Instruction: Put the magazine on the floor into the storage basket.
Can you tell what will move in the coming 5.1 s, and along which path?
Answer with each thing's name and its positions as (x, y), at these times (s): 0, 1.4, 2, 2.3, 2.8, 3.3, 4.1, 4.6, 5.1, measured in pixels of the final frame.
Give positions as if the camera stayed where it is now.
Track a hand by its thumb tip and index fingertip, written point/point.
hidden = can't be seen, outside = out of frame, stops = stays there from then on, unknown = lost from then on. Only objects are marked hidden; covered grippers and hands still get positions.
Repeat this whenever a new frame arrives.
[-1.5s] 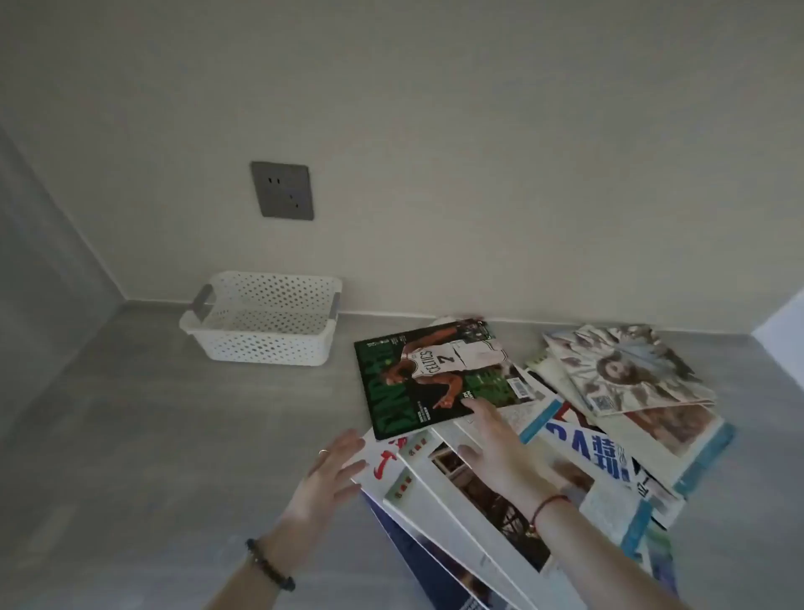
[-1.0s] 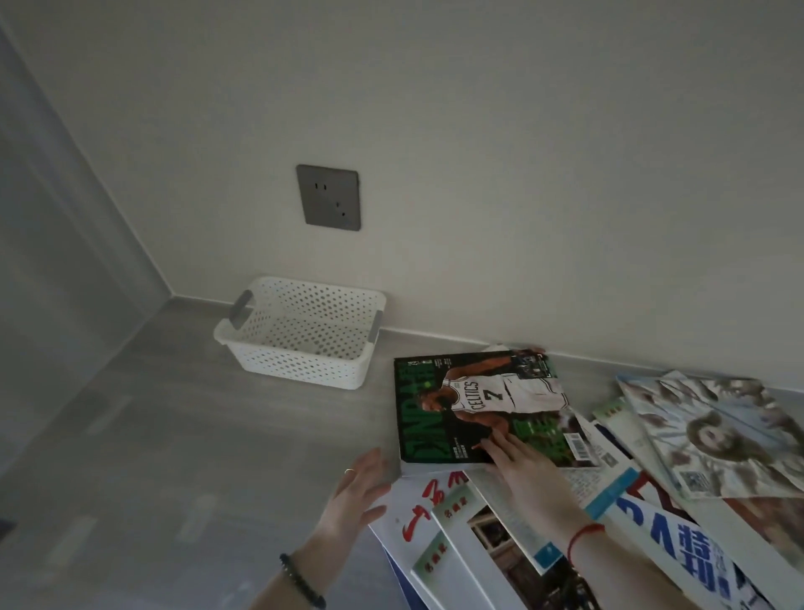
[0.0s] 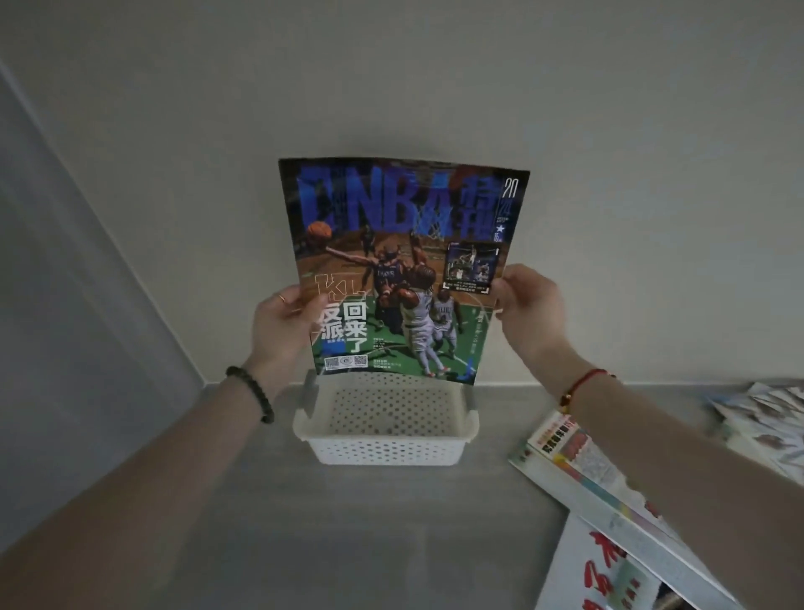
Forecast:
NBA magazine with dark basketball cover: (400, 270) (404, 327) stops
Special Focus magazine with red clouds and blue sky: (590, 468) (590, 468) (590, 468) (679, 470) (647, 413) (435, 297) (405, 339) (382, 335) (382, 335)
left hand: (325, 296)/(326, 286) (343, 342)/(324, 336) (513, 452)/(508, 440) (553, 502)/(554, 497) (577, 464)/(575, 435) (363, 317)/(362, 303) (354, 350)/(345, 350) (410, 363)/(398, 362) (578, 446)/(572, 448)
right hand: (499, 285)/(489, 288) (508, 372)/(509, 354) (645, 545)/(658, 486) (686, 521)/(676, 494) (752, 471)/(753, 455) (504, 307)/(502, 314) (460, 344)/(463, 338) (638, 391)/(633, 376) (740, 511)/(740, 472)

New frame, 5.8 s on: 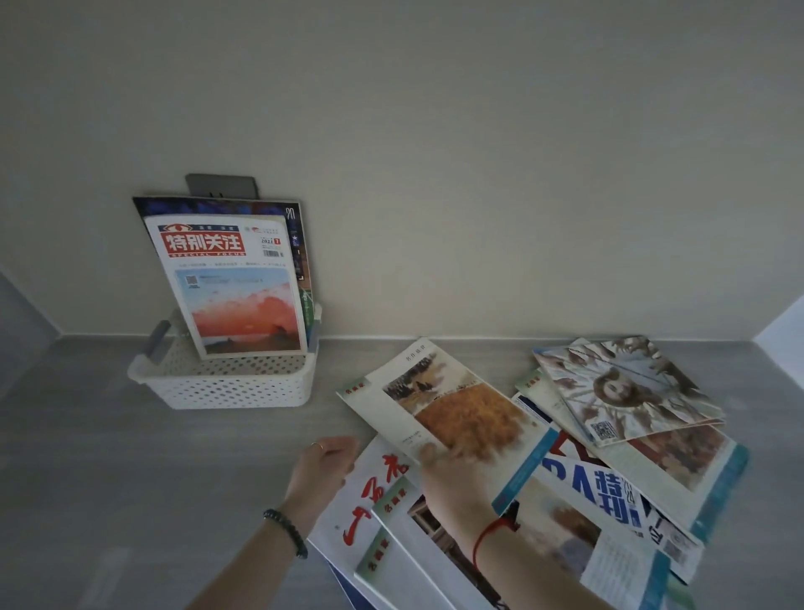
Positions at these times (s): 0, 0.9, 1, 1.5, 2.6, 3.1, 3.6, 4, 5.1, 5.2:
white magazine with red calligraphy and brown forest cover: (450, 421) (325, 307) (285, 264) (240, 260) (252, 281) (250, 284) (231, 276) stops
left hand: (357, 443)/(361, 458) (219, 324)/(230, 311) (175, 290)/(186, 282) (158, 276)/(155, 270) (174, 292)/(179, 282) (171, 300)/(163, 289) (247, 316)/(253, 317) (416, 375)/(418, 381) (474, 422)/(484, 410) (465, 424)/(474, 411)
right hand: (429, 473)/(429, 433) (389, 335)/(381, 330) (353, 298)/(342, 292) (290, 278)/(289, 273) (285, 269)/(293, 272) (300, 273)/(310, 270) (475, 336)/(473, 323) (628, 426)/(639, 395) (593, 439)/(588, 419) (572, 440)/(576, 409)

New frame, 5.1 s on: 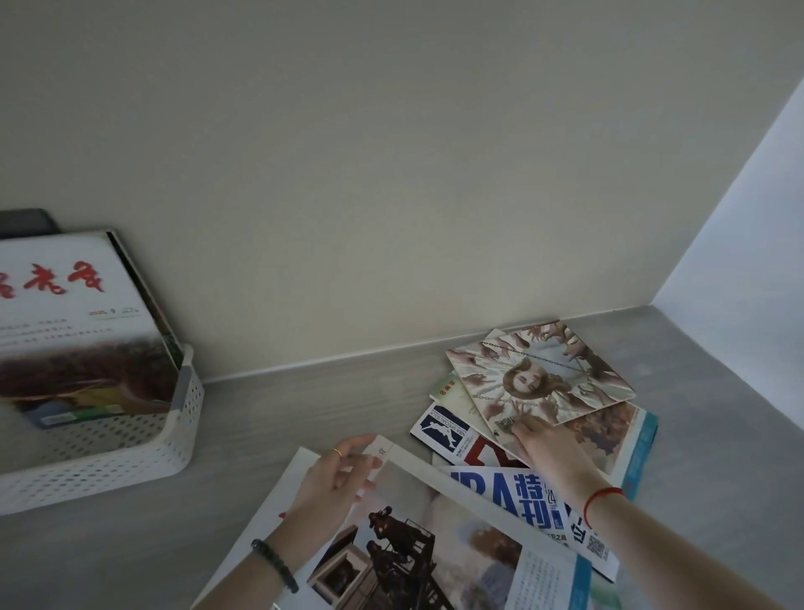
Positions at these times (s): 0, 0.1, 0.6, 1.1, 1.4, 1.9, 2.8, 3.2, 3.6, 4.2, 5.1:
magazine with girl surrounded by reaching hands: (538, 377) (539, 375) (526, 395) (365, 402) (213, 351) (95, 302) (117, 353) (72, 344) stops
Special Focus magazine with pink field cover: hidden hidden (538, 373) (538, 373) (538, 373) (538, 373) (538, 373) (538, 373) (538, 373) (539, 378) (382, 419)
left hand: (371, 457)/(380, 440) (360, 462)/(371, 443) (338, 475)/(343, 455) (226, 397)/(248, 386) outside outside (2, 369)/outside (126, 373)/(129, 364) (301, 393)/(300, 384) (363, 433)/(361, 421) (283, 396)/(304, 373)
right hand: (510, 440)/(504, 419) (489, 446)/(490, 411) (504, 428)/(497, 442) (392, 251)/(360, 253) (174, 369)/(148, 357) (65, 302)/(56, 301) (145, 354)/(135, 341) (276, 362)/(277, 340) (500, 419)/(516, 385) (486, 433)/(508, 401) (437, 252)/(405, 280)

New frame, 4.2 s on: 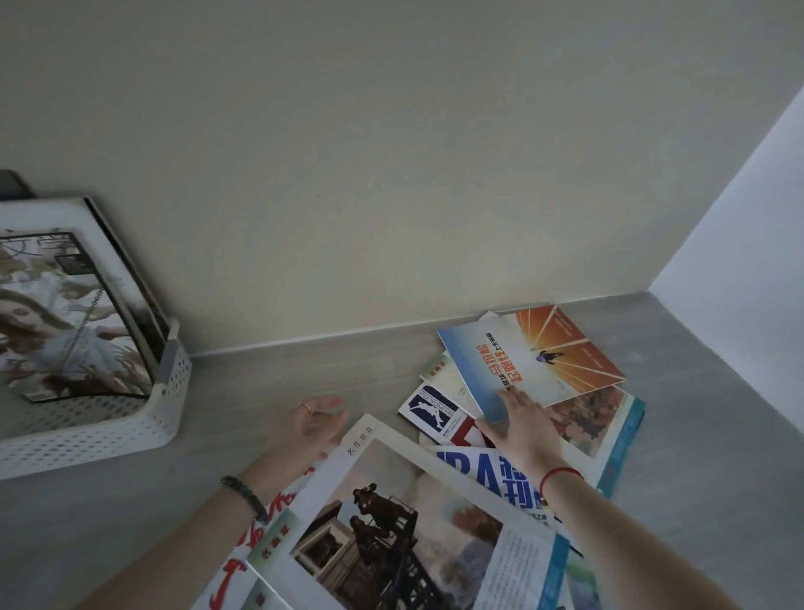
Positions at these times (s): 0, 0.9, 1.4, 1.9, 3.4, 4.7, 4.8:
Special Focus magazine with pink field cover: (530, 361) (374, 397) (166, 325) (83, 288) (109, 316) (73, 314) (73, 314)
white magazine with orange calligraphy and magenta cover: (588, 425) (588, 425) (588, 425) (588, 425) (588, 425) (588, 425) (536, 392)
left hand: (349, 412)/(347, 400) (260, 375)/(286, 351) outside outside outside (336, 427)/(335, 423) (338, 425)/(336, 422)
right hand: (473, 415)/(497, 384) (424, 229)/(390, 258) (132, 354)/(138, 323) (68, 287)/(72, 279) (123, 310)/(155, 282) (489, 433)/(511, 401) (491, 430)/(510, 405)

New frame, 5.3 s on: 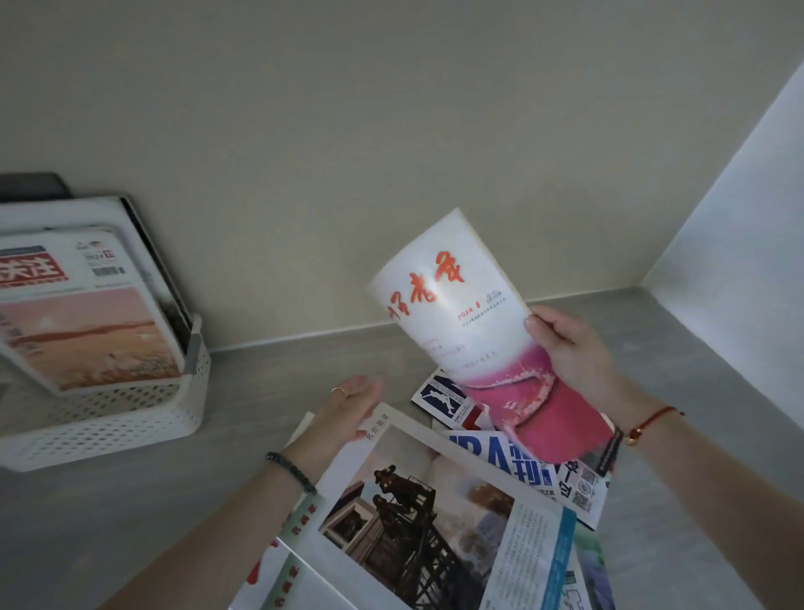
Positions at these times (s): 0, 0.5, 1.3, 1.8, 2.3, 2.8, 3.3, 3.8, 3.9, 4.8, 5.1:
white magazine with orange calligraphy and magenta cover: (490, 337) (294, 294) (134, 305) (127, 310) (99, 307) (23, 224) stops
English magazine with woman and pink title: hidden (552, 367) (552, 367) (552, 367) (552, 367) (552, 367) (552, 367) (543, 384) (547, 384) (269, 317) (92, 254)
left hand: (381, 380)/(374, 376) (135, 330)/(145, 317) outside outside outside (126, 334)/(164, 363) (346, 378)/(364, 394) (377, 381)/(394, 393) (381, 381)/(397, 392) (129, 334)/(137, 342) outside
right hand: (523, 316)/(509, 327) (330, 294)/(328, 303) (155, 296)/(161, 293) (138, 296)/(153, 281) (174, 317)/(192, 281) (383, 376)/(390, 344) (529, 427)/(542, 398) (519, 410)/(530, 391) (527, 415)/(524, 391) (296, 318)/(318, 334) (117, 254)/(134, 274)

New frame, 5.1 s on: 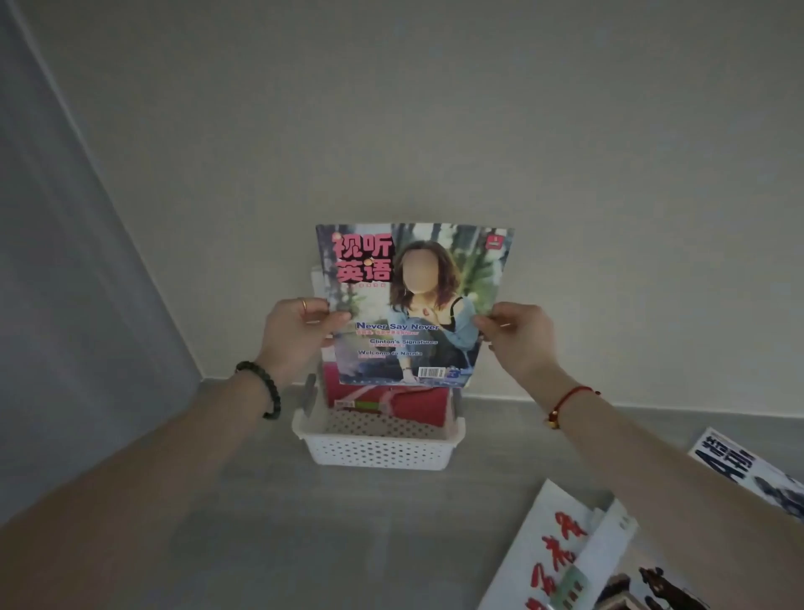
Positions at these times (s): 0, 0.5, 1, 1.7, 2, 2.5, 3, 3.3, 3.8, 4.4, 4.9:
English magazine with woman and pink title: (410, 306) (392, 360) (390, 357) (368, 347) (368, 347) (368, 347) (368, 347) (368, 347) (368, 347) (368, 347) hidden
white magazine with red calligraphy and green landscape cover: (634, 579) (634, 579) (634, 579) (634, 579) (634, 579) outside (658, 562) (638, 566) (495, 382) (393, 324) (397, 350)
left hand: (350, 315)/(350, 315) (331, 354)/(324, 353) (331, 344)/(331, 331) (353, 359)/(344, 357) (476, 401)/(472, 392) (623, 549)/(600, 526) outside/(718, 516) (666, 552)/(659, 505) (420, 396)/(431, 375) (329, 330)/(323, 328) (330, 345)/(331, 334)
right hand: (476, 317)/(484, 334) (433, 357)/(434, 357) (430, 346)/(442, 339) (540, 418)/(551, 391) (709, 507)/(721, 471) outside outside (725, 594)/(740, 512) (577, 388)/(595, 380) (444, 324)/(450, 324) (442, 345)/(451, 333)

